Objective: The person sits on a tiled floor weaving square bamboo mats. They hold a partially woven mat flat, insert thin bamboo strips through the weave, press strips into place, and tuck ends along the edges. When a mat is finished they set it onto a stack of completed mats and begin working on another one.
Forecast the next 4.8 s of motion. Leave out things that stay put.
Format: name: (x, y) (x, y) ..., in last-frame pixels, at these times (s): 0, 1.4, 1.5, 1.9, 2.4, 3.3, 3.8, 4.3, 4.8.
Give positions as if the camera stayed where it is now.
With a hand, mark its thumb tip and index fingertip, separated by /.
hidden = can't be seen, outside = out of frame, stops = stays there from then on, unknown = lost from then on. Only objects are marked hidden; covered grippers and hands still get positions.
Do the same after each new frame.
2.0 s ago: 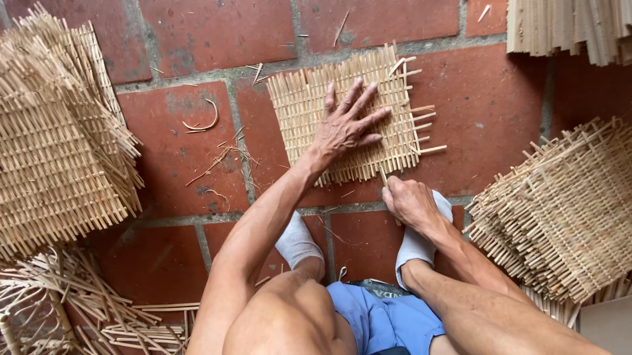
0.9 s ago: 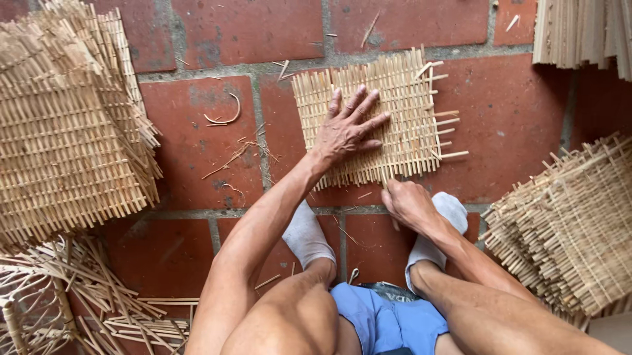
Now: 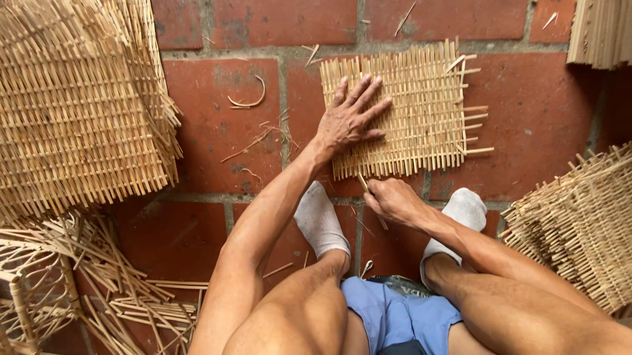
woven bamboo mat with protruding strips: (395, 110) (390, 115) (390, 115) (388, 114) (393, 126) (614, 223) stops
square woven bamboo mat: (71, 128) (71, 128) (71, 128) (71, 128) (71, 128) (71, 128) (66, 97) (61, 117) (313, 105)
flat bamboo stick tool: (372, 201) (502, 120) (498, 104) (466, 59) (491, 84) hidden hidden hidden (518, 134)
left hand: (384, 134)/(390, 96) (373, 132)/(352, 101) (355, 140)/(326, 110) (346, 169)/(335, 146) (328, 169)/(318, 147) (193, 178)/(178, 167) outside outside (230, 145)/(231, 127)
right hand: (367, 192)/(376, 193) (490, 126)/(489, 124) (486, 108)/(487, 109) (438, 80)/(441, 77) (467, 100)/(470, 99) outside unknown

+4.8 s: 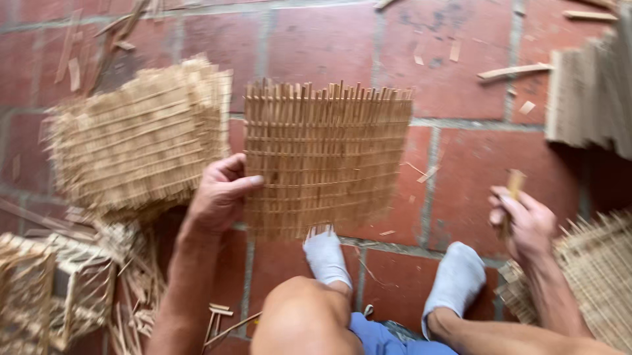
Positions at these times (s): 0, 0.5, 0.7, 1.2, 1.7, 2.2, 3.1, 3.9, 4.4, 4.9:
square woven bamboo mat: (324, 158) (411, 195) (409, 198) (409, 197) (409, 199) (410, 199) (413, 199) (414, 197) (417, 195) (419, 195)
flat bamboo stick tool: (511, 202) (488, 186) (485, 188) (496, 134) (485, 127) (483, 127) (447, 132) (427, 129) (419, 138) (416, 153)
left hand: (261, 180)/(264, 168) (353, 195)/(349, 186) (358, 197)/(354, 184) (456, 252)/(472, 222) (455, 254)/(472, 226) (456, 253)/(473, 224) (437, 237)/(445, 201) (438, 236)/(445, 200) (420, 224)/(420, 189) (419, 224)/(418, 188)
right hand: (504, 199)/(495, 193) (474, 190)/(474, 186) (472, 192)/(475, 191) (492, 135)/(493, 148) (479, 124)/(483, 136) (476, 122)/(479, 132) (447, 119)/(448, 131) (426, 120)/(427, 130) (415, 132)/(414, 134) (414, 149)/(410, 148)

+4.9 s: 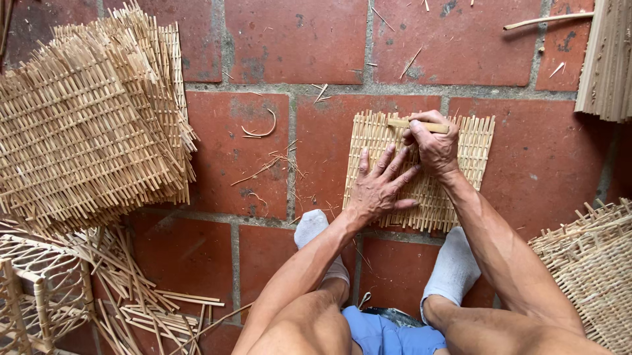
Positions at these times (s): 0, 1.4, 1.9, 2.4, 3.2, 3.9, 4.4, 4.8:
square woven bamboo mat: (418, 172) (415, 171) (414, 171) (410, 172) stops
flat bamboo stick tool: (418, 125) (424, 128) (424, 129) (455, 131) (493, 135) (522, 142) (501, 148) (479, 137)
left hand: (418, 204)/(417, 164) (425, 198)/(424, 159) (423, 200)/(419, 160) (431, 202)/(427, 159) (444, 211)/(444, 168) (452, 218)/(455, 173) (457, 218)/(464, 172) (447, 213)/(451, 167)
right hand: (416, 120)/(411, 119) (423, 124)/(418, 120) (422, 126)/(417, 128) (460, 126)/(451, 122) (492, 131)/(485, 127) (518, 136)/(509, 133) (501, 141)/(495, 139) (478, 135)/(471, 134)

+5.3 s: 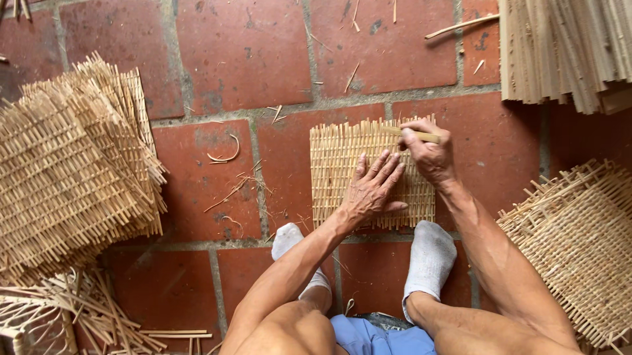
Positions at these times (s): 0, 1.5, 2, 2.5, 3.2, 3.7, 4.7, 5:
square woven bamboo mat: (373, 174) (380, 171) (382, 172) (379, 169) (381, 170) (373, 174) (352, 145) (352, 146)
flat bamboo stick tool: (412, 134) (366, 136) (348, 138) (348, 135) (341, 138) (462, 168) (423, 200) (420, 197)
left hand: (406, 206)/(401, 160) (386, 201)/(379, 161) (384, 203)/(376, 164) (383, 200)/(376, 161) (384, 202)/(373, 164) (381, 192)/(375, 161) (388, 159)/(395, 131) (388, 160)/(397, 136)
right hand: (409, 129)/(403, 128) (362, 128)/(357, 126) (345, 137)/(341, 134) (346, 132)/(341, 130) (338, 135)/(333, 133) (460, 159)/(453, 155) (425, 208)/(432, 220) (420, 198)/(427, 207)

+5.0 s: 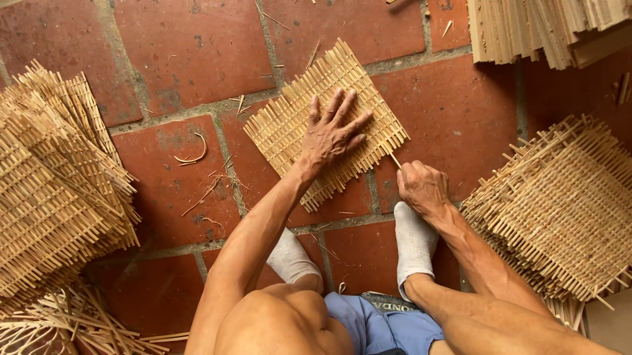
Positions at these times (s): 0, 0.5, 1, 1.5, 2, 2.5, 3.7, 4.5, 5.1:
square woven bamboo mat: (327, 125) (328, 118) (330, 119) (329, 114) stops
flat bamboo stick tool: (402, 170) (381, 183) (379, 177) (368, 187) (366, 185) (349, 200) (344, 199) (340, 200) (357, 196)
left hand: (365, 136)/(371, 109) (355, 135)/(358, 105) (357, 139)/(360, 110) (344, 137)/(345, 106) (345, 140)/(345, 108) (340, 138)/(334, 104) (341, 138)/(337, 104) (342, 139)/(337, 104) (342, 142)/(342, 113)
right hand: (401, 171)/(409, 179) (383, 190)/(392, 196) (381, 183)/(390, 188) (370, 194)/(381, 198) (365, 195)/(375, 198) (349, 205)/(361, 208) (344, 205)/(356, 208) (340, 206)/(352, 211) (356, 197)/(368, 204)

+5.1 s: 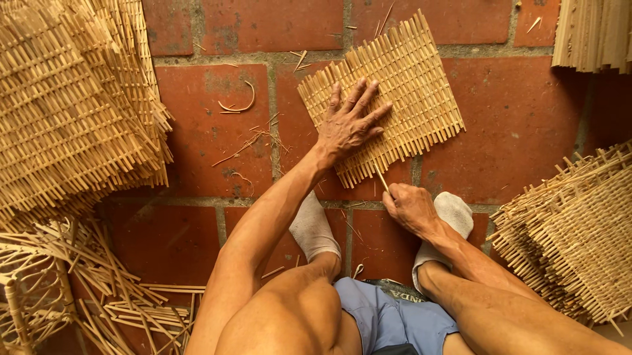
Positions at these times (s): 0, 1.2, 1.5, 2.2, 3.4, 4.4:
flat bamboo stick tool: (387, 189) (435, 170) (446, 164) (435, 171) (472, 91) outside
left hand: (385, 132)/(390, 102) (393, 128)/(402, 103) (424, 119)/(435, 86) (398, 111)/(414, 81) (319, 153)/(307, 134) (261, 177)/(257, 157)
right hand: (386, 190)/(396, 199) (433, 175)/(441, 183) (446, 168)/(455, 179) (432, 179)/(442, 187) (464, 106)/(460, 107) outside

